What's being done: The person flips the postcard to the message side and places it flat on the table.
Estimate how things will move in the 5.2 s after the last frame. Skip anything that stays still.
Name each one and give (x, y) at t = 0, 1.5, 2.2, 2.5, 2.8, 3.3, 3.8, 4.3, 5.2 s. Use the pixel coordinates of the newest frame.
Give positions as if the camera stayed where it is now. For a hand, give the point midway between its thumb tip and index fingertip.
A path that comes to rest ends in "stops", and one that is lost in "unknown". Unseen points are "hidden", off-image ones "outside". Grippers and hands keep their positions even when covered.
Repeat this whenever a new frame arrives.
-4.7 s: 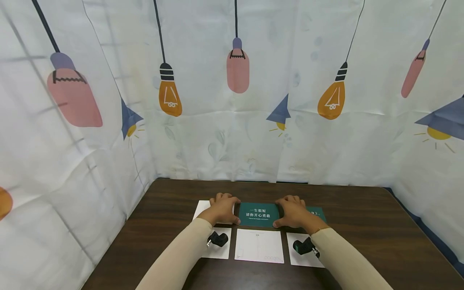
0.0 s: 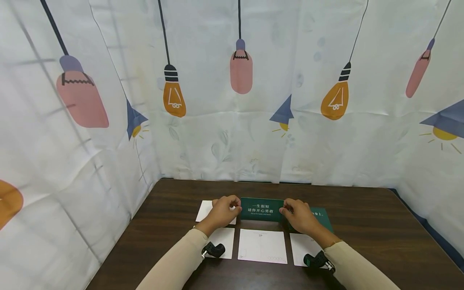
right hand: (276, 213) (273, 214) (273, 217) (274, 217) (274, 216) (274, 218) (273, 220) stops

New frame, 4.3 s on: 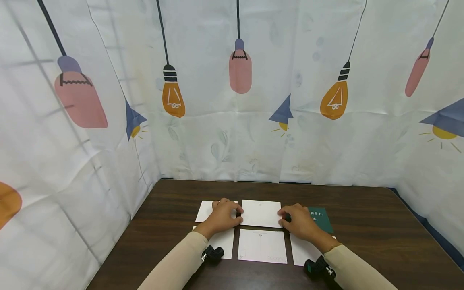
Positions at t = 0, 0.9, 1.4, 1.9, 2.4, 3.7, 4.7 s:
left hand: (236, 219) (237, 219) (243, 217) (251, 218) (260, 220) (279, 225) (287, 223)
right hand: (272, 222) (273, 222) (279, 220) (286, 218) (292, 218) (304, 218) (314, 217)

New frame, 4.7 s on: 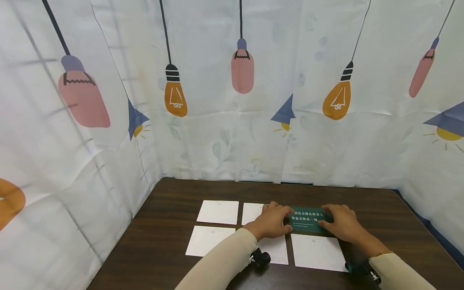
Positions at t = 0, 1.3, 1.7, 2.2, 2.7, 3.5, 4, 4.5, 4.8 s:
left hand: (288, 223) (285, 221) (285, 221) (285, 219) (284, 219) (285, 220) (285, 218) (284, 214) (283, 211)
right hand: (316, 218) (324, 220) (322, 221) (324, 221) (324, 221) (324, 220) (324, 220) (325, 216) (326, 214)

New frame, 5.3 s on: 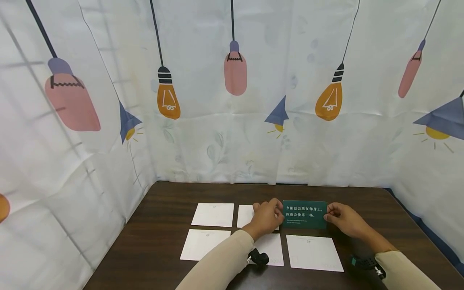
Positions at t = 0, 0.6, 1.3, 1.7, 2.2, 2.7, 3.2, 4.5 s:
left hand: (276, 214) (277, 216) (278, 214) (278, 214) (279, 215) (281, 221) (280, 224) (277, 220)

